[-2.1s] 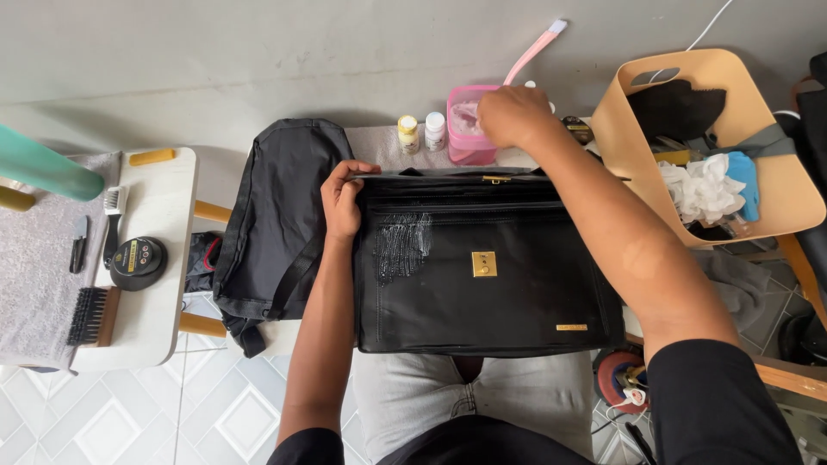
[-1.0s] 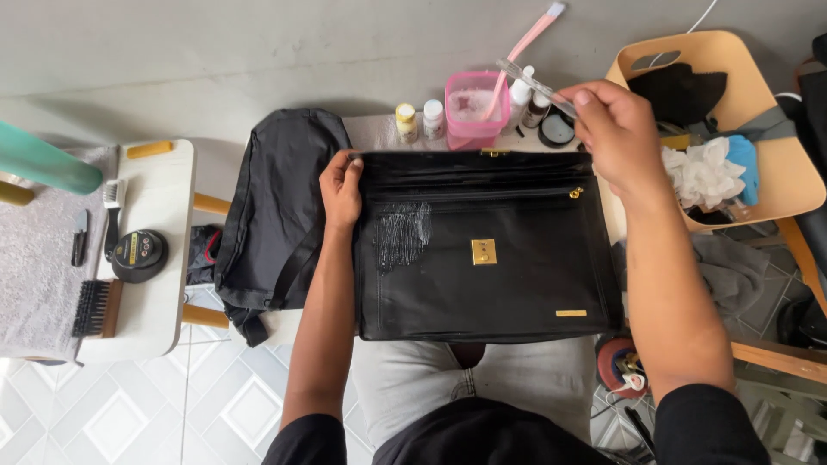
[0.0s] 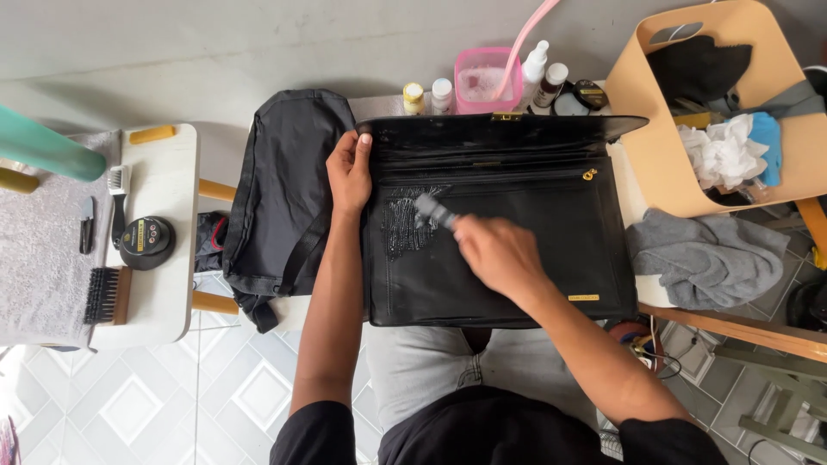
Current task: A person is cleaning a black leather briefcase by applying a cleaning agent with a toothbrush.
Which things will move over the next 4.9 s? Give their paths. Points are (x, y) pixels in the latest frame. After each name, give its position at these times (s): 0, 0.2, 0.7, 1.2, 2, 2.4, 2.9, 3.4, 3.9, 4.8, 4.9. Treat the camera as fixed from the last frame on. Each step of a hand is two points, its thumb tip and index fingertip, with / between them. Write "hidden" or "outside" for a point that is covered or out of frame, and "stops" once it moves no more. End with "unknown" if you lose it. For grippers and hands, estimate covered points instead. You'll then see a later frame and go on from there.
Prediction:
gray toothbrush with white bristles: (451, 221) (461, 205) (436, 196) (419, 218) (420, 190) (420, 190) (430, 200) (417, 186) (422, 189) (441, 182) (441, 194)
right hand: (466, 239)/(463, 235) (473, 223)/(474, 223) (450, 208)/(452, 207) (436, 218)/(438, 220) (434, 194)/(434, 203) (433, 196)/(436, 201) (448, 196)/(447, 206) (432, 188)/(434, 196) (437, 198)/(438, 204) (458, 184)/(461, 191) (459, 196)/(459, 198)

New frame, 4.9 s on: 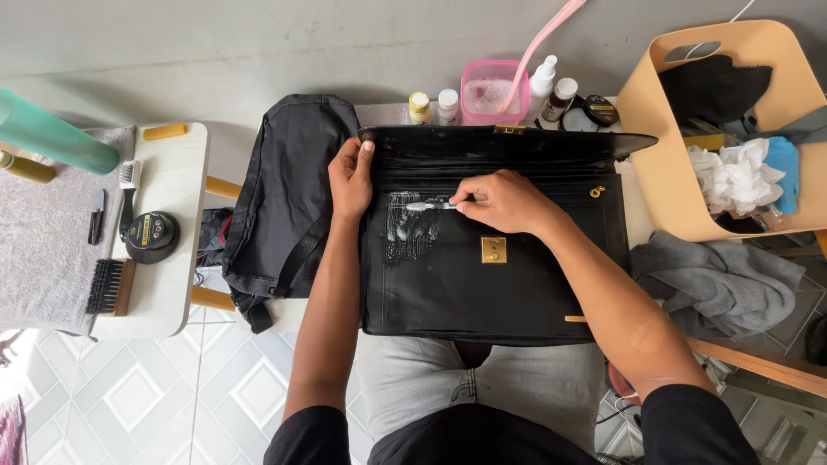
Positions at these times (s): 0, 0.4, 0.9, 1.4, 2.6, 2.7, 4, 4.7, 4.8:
gray toothbrush with white bristles: (446, 205) (458, 193) (467, 199) (470, 202) (477, 207) (472, 205) (456, 228) stops
right hand: (464, 209)/(463, 210) (475, 198)/(476, 200) (487, 202)/(486, 204) (486, 205)/(484, 206) (499, 206)/(498, 205) (497, 210)/(494, 203) (476, 255)/(467, 199) stops

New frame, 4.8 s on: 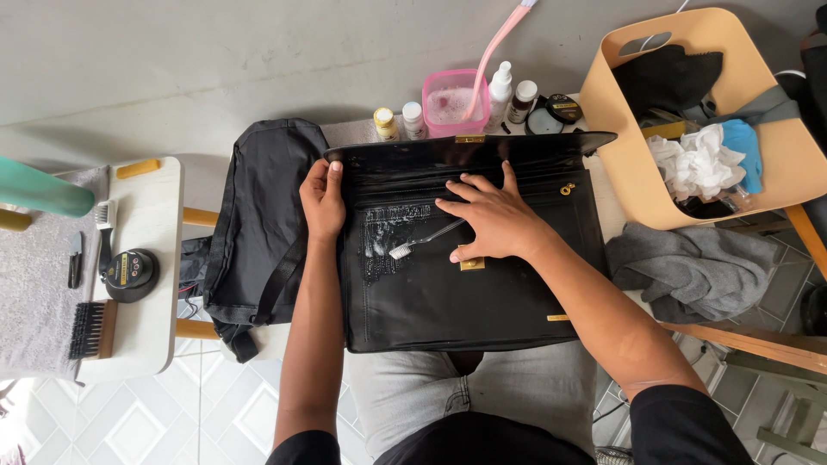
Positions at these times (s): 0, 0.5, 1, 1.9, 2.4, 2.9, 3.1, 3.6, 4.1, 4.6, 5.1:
gray toothbrush with white bristles: (432, 236) (432, 236) (432, 236) (433, 234) (453, 211) (452, 209) (447, 211) (419, 227) (399, 244) (477, 93) (485, 103)
left hand: (336, 164)/(347, 170) (337, 163)/(346, 170) (336, 164)/(347, 170) (337, 164)/(348, 172) (339, 163)/(350, 170) (338, 164)/(348, 172) (339, 164)/(350, 173) (339, 164)/(350, 172) (340, 164)/(352, 171) (341, 166)/(349, 165) (338, 181)/(351, 166)
right hand: (454, 259)/(443, 205) (454, 259)/(442, 205) (444, 263)/(442, 204) (449, 228)/(455, 225) (471, 218)/(481, 215) (467, 216)/(480, 212) (458, 220)/(473, 219) (431, 237)/(443, 239) (413, 246)/(424, 255) (500, 97)/(507, 97) (470, 109)/(482, 106)

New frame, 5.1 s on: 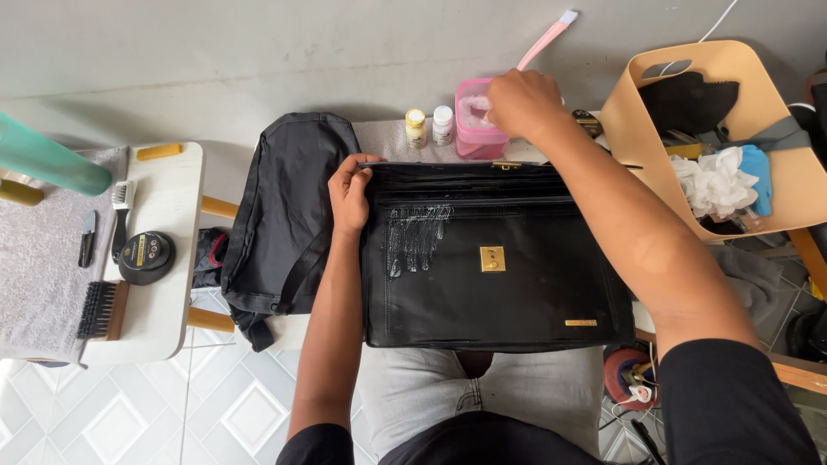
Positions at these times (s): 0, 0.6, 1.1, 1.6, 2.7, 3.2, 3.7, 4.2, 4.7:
gray toothbrush with white bristles: (520, 109) (523, 120) (524, 114) (529, 100) (456, 254) (450, 268) (434, 283) (417, 272) (420, 254)
left hand: (366, 174)/(379, 161) (372, 172)/(385, 161) (370, 179)/(382, 167) (367, 172)/(380, 160) (362, 163)/(372, 178) (364, 162)/(374, 174) stops
right hand: (497, 117)/(508, 115) (535, 120)/(532, 124) (542, 116)/(541, 116) (546, 107)/(542, 108) (473, 257)/(474, 258) (470, 269)/(474, 269) (453, 282)/(462, 286) (435, 270)/(439, 270) (434, 255)/(436, 259)

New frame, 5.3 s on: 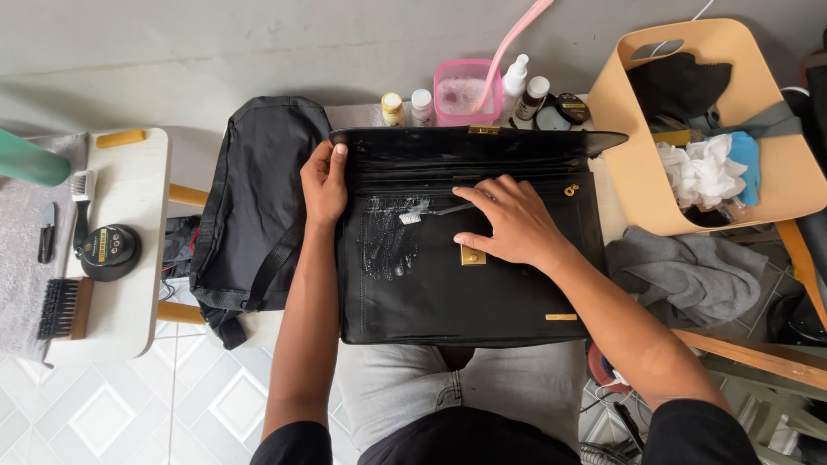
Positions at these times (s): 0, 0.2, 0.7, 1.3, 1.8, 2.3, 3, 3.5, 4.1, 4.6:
gray toothbrush with white bristles: (442, 212) (442, 212) (442, 212) (440, 217) (456, 219) (448, 251) (453, 208) (425, 262) (406, 270) (407, 289)
right hand: (460, 239)/(457, 192) (464, 236)/(462, 188) (463, 236)/(461, 190) (462, 220)/(464, 212) (473, 220)/(484, 229) (471, 254)/(476, 255) (471, 217)/(477, 225) (445, 262)/(448, 262) (427, 275)/(431, 275) (427, 284)/(424, 283)

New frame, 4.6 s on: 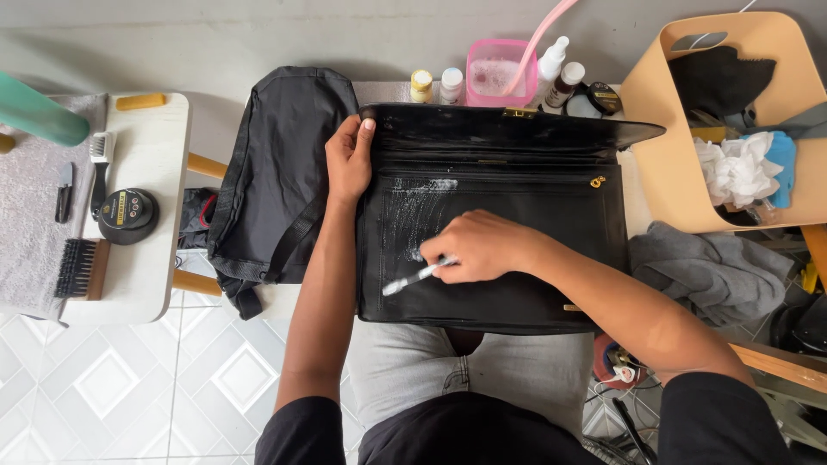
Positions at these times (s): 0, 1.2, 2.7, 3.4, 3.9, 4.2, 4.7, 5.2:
gray toothbrush with white bristles: (423, 274) (429, 298) (460, 291) (507, 172) (541, 87) (565, 70) (470, 248) (464, 244)
left hand: (371, 122)/(382, 130) (371, 120)/(383, 127) (371, 120)/(383, 126) (364, 152)/(380, 126) (365, 144)/(383, 130) (367, 130)/(378, 129) (371, 121)/(383, 127) (372, 123)/(382, 130)
right hand: (443, 270)/(440, 269) (449, 301)/(450, 298) (483, 300)/(484, 298) (497, 73)/(521, 73) (561, 88)/(566, 97) (589, 80)/(575, 89) (490, 260)/(479, 250) (480, 261)/(477, 259)

